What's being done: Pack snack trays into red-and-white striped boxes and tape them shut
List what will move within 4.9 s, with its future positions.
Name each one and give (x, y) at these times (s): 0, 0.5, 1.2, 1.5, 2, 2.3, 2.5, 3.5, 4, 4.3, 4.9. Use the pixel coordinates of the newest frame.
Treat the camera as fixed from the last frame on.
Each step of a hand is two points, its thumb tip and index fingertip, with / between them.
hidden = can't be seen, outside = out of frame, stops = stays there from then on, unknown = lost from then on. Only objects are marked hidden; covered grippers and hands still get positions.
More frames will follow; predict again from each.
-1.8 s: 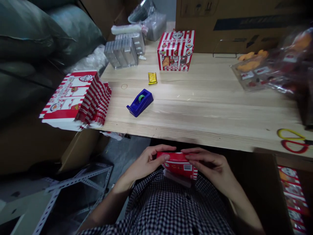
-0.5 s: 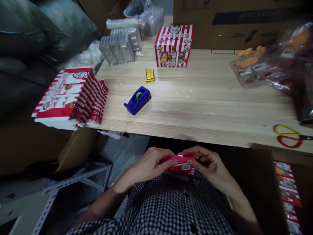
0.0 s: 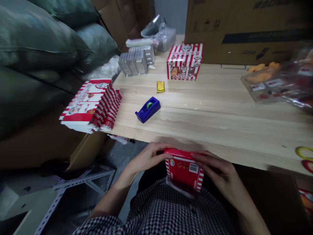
red-and-white striped box: (184, 172) (186, 175) (180, 158) (173, 163) (172, 160) (175, 164) (176, 171) (188, 125) (175, 122) (175, 122) (182, 132)
clear wrapped snack tray: (262, 85) (262, 85) (262, 85) (262, 85) (262, 85) (262, 85) (262, 85) (271, 79) (223, 102) (143, 97) (130, 133)
left hand: (172, 155)/(177, 146) (144, 111)/(140, 114) (137, 118)/(136, 121) (163, 151)/(162, 141) (170, 150)/(156, 132) (172, 156)/(169, 139) (174, 153)/(175, 142) (175, 127)/(177, 122) (207, 114)/(215, 98) (146, 110)/(143, 102) (131, 142)/(126, 136)
right hand: (201, 165)/(193, 156) (205, 165)/(200, 157) (207, 158)/(206, 148) (190, 166)/(183, 157) (185, 166)/(177, 158) (188, 163)/(182, 156) (193, 159)/(189, 153) (286, 80)/(284, 81) (214, 109)/(215, 109) (200, 129)/(198, 102) (183, 145)/(175, 120)

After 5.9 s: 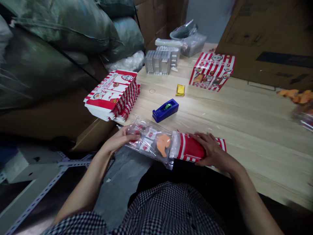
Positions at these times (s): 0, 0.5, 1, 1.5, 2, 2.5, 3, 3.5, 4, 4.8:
red-and-white striped box: (197, 148) (198, 149) (199, 150) (196, 149) (195, 149) (196, 155) (205, 162) (197, 176) (204, 197) (207, 195)
clear wrapped snack tray: (151, 140) (159, 134) (162, 139) (162, 140) (171, 138) hidden hidden hidden hidden hidden
left hand: (142, 136)/(143, 127) (152, 129)/(151, 122) (155, 134)/(153, 127) (159, 140)/(155, 133) (162, 139)/(162, 132) (177, 144)/(184, 143) (193, 150)/(185, 129) (190, 157)/(191, 150) (190, 165)/(189, 172) (193, 164)/(193, 165)
right hand: (197, 161)/(190, 135) (196, 163)/(190, 136) (196, 162)/(189, 136) (192, 162)/(189, 136) (187, 161)/(189, 135) (186, 164)/(200, 140) (214, 168)/(235, 149) (214, 166)/(210, 157) (220, 179)/(217, 176) (222, 176)/(228, 164)

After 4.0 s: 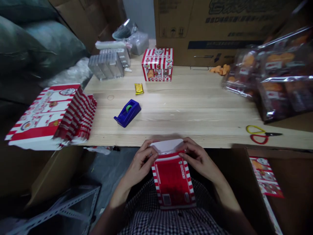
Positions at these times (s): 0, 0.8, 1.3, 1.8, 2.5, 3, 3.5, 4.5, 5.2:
red-and-white striped box: (172, 176) (172, 174) (172, 178) (172, 173) (171, 175) (171, 169) (172, 168) (172, 180) (171, 179)
left hand: (157, 155)/(158, 162) (157, 154)/(158, 155) (172, 164)/(182, 154) (158, 150)/(166, 137) (154, 156)/(158, 155) (153, 147)/(156, 147) (157, 151)/(159, 141) (157, 155)/(163, 153) (157, 151)/(160, 150)
right hand: (181, 155)/(178, 153) (182, 151)/(183, 140) (182, 156)/(181, 145) (185, 153)/(186, 142) (180, 155)/(184, 144) (181, 149)/(183, 138) (184, 151)/(189, 144) (182, 153)/(179, 150) (181, 150)/(181, 150)

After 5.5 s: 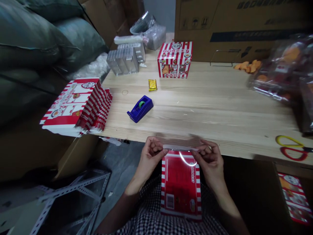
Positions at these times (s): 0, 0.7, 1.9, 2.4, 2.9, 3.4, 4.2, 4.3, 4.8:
red-and-white striped box: (181, 182) (182, 184) (180, 187) (180, 186) (182, 188) (176, 173) (178, 164) (178, 161) (175, 162)
left hand: (168, 151)/(162, 143) (176, 153)/(181, 147) (172, 155)/(177, 153) (171, 156)/(176, 154) (170, 168)/(180, 156) (166, 153)/(171, 147) (147, 134)/(151, 129) (133, 118)/(131, 112) (134, 110)/(131, 113)
right hand: (194, 152)/(201, 141) (192, 152)/(189, 149) (192, 159)/(186, 151) (193, 158)/(185, 151) (197, 161)/(190, 158) (192, 157)/(188, 150) (187, 156)/(187, 156) stops

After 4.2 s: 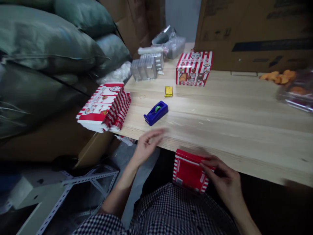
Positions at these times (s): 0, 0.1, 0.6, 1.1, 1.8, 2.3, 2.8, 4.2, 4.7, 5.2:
red-and-white striped box: (191, 171) (191, 168) (188, 168) (186, 165) (182, 158) (185, 165) (192, 170) hidden hidden hidden
red-and-white striped box: (100, 104) (100, 104) (100, 104) (100, 104) (100, 104) (100, 104) (100, 104) (100, 104) (97, 101) (140, 82)
left hand: (162, 136)/(165, 132) (150, 120)/(148, 114) (150, 112)/(147, 115) (144, 121)/(143, 123) (180, 153)/(169, 141) (182, 154)/(173, 146) (190, 152)/(189, 149) (195, 162)/(205, 158) (102, 119)/(93, 113) (105, 134)/(114, 128)
right hand: (201, 164)/(201, 164) (201, 163)/(201, 162) (199, 164)/(201, 164) (200, 163)/(201, 161) (191, 167)/(186, 163) (189, 161)/(181, 153) (211, 162)/(213, 145) unknown

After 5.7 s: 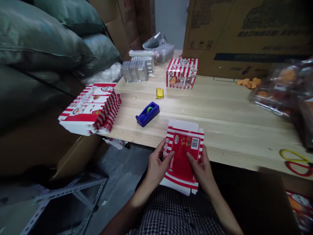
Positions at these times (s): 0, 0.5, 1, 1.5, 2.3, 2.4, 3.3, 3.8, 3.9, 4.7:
red-and-white striped box: (182, 156) (180, 156) (180, 163) (183, 168) (184, 173) (184, 172) (186, 175) (187, 175) (187, 175) (188, 180)
left hand: (173, 152)/(169, 138) (177, 151)/(174, 144) (169, 146)/(167, 137) (169, 150)/(169, 142) (172, 143)/(171, 148) (172, 142)/(171, 146) (175, 147)/(176, 148) (179, 146)/(182, 144) (179, 144)/(182, 142) (178, 151)/(187, 150)
right hand: (189, 151)/(194, 138) (188, 154)/(193, 140) (189, 155)/(195, 139) (197, 154)/(195, 141) (194, 146)/(196, 148) (194, 145)/(196, 146) (196, 148)/(194, 150) (195, 147)/(190, 146) (195, 145)/(191, 145) (197, 152)/(193, 152)

